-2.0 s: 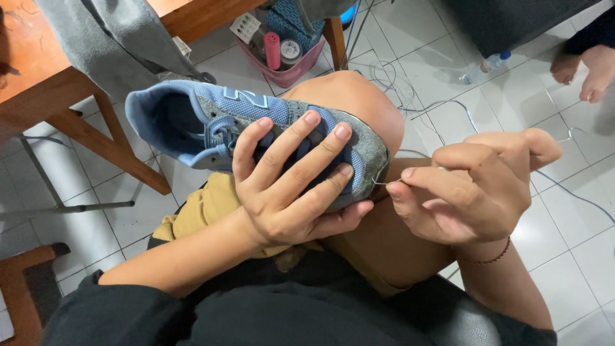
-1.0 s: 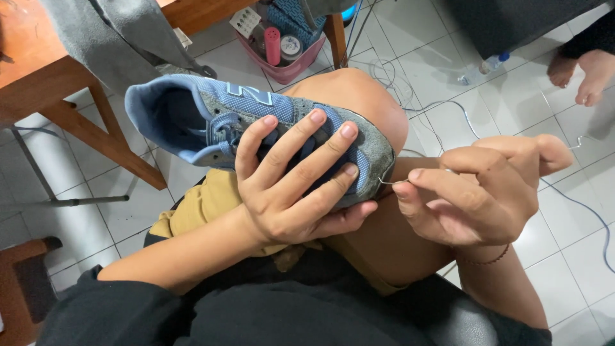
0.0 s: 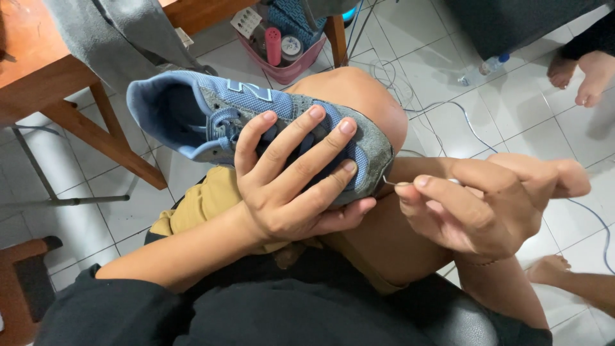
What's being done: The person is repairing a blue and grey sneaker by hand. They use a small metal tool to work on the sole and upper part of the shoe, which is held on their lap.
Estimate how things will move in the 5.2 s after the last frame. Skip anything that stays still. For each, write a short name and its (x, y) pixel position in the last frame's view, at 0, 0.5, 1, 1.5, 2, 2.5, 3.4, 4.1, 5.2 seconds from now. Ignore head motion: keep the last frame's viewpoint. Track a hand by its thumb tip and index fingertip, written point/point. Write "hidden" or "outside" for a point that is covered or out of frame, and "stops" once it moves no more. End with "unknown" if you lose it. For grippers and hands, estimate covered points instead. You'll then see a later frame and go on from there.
thin metal hook tool: (471, 182) (471, 176) (462, 190) (470, 186) (481, 171) (478, 176) (469, 176) (471, 175) (474, 168)
right hand: (409, 187)/(427, 179) (406, 187)/(423, 177) (401, 193)/(423, 179) (422, 191)/(430, 182) (418, 173)/(436, 173) (413, 178)/(428, 173) (401, 186)/(416, 176) (407, 182)/(419, 176) (407, 175)/(425, 172)

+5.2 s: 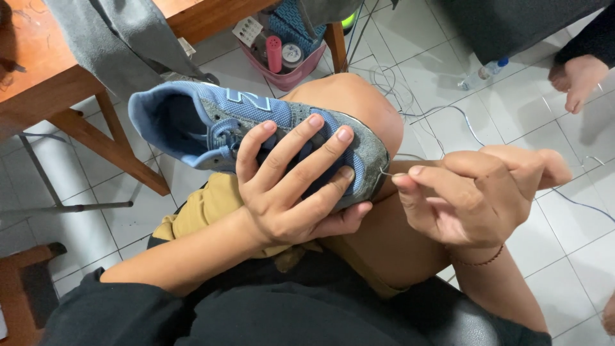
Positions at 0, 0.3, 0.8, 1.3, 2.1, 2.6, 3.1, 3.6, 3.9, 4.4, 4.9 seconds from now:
thin metal hook tool: (469, 171) (467, 177) (467, 177) (466, 176) (469, 177) (470, 174) (467, 175) (466, 178) (465, 180) (462, 187) (457, 186)
right hand: (403, 178)/(421, 175) (401, 189)/(420, 181) (401, 184)/(420, 177) (399, 185)/(417, 180) (404, 187)/(425, 180) (405, 184)/(424, 179) (400, 185)/(419, 180) (401, 186)/(419, 183) (400, 191)/(415, 183) (398, 196)/(412, 185) (393, 195)/(410, 185)

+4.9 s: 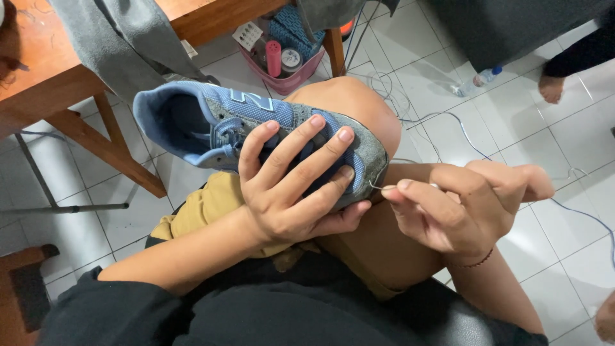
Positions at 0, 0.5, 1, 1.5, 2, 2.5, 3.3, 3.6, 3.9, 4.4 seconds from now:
thin metal hook tool: (454, 185) (455, 179) (458, 176) (461, 174) (457, 180) (454, 180) (456, 179) (464, 181) (457, 181) (457, 181)
right hand: (392, 195)/(408, 185) (391, 188)/(409, 181) (396, 184)/(412, 181) (399, 181)/(418, 176) (392, 192)/(408, 182) (391, 192)/(409, 184) (394, 190)/(409, 182) (402, 192)/(421, 185) (393, 191)/(410, 183) (391, 192)/(408, 183)

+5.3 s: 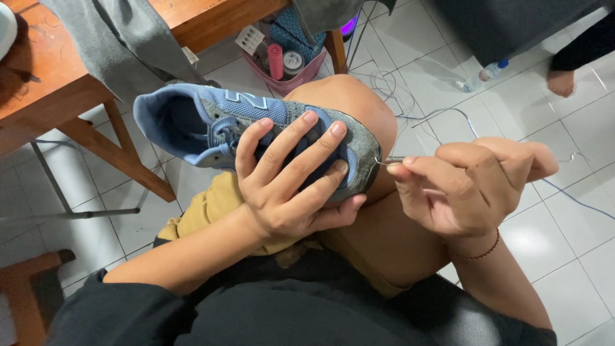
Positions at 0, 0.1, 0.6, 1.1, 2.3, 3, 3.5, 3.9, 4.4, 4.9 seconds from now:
right hand: (402, 167)/(418, 163) (392, 181)/(410, 174) (394, 182)/(413, 173) (398, 173)/(417, 168) (391, 181)/(406, 176) (396, 182)/(413, 175) (398, 169)/(417, 165) (392, 178)/(410, 173) (392, 182)/(409, 177) (390, 178)/(408, 172)

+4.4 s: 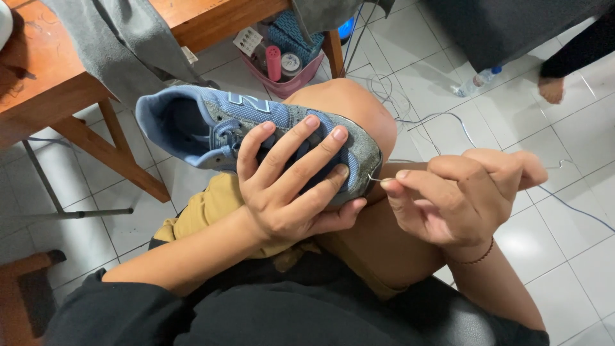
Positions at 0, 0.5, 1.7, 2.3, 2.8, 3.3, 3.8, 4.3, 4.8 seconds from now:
right hand: (392, 185)/(408, 180) (390, 182)/(407, 175) (399, 176)/(414, 172) (392, 185)/(409, 180) (391, 185)/(408, 180) (394, 183)/(409, 178) (395, 186)/(410, 181) (391, 181)/(411, 177) (393, 182)/(397, 168)

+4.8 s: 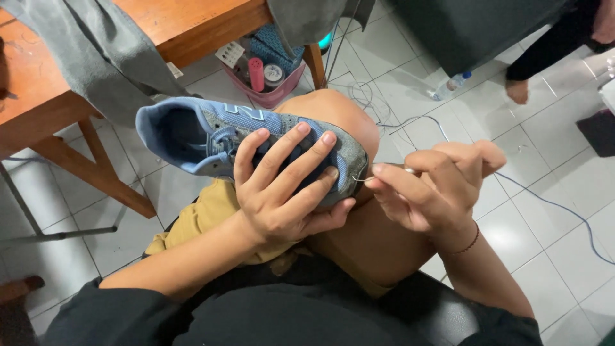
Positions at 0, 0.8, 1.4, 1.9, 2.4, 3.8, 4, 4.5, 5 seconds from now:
blue and grey sneaker: (252, 146) (247, 148) (290, 119) (368, 91) (335, 72) outside hidden (169, 126) (220, 151)
thin metal hook tool: (423, 168) (403, 202) (477, 237) (593, 340) outside hidden outside (396, 117) (381, 160)
left hand: (352, 199)/(332, 176) (353, 195)/(331, 173) (396, 202)/(388, 167) (487, 212)/(489, 190) (441, 207)/(458, 173) (10, 16)/outside outside (193, 281)/(235, 282) (288, 244)/(305, 265)
right hand: (376, 181)/(379, 169) (357, 193)/(344, 179) (407, 241)/(405, 191) (552, 287)/(530, 247) (467, 282)/(495, 258) outside outside (378, 179)/(372, 117) (376, 208)/(367, 154)

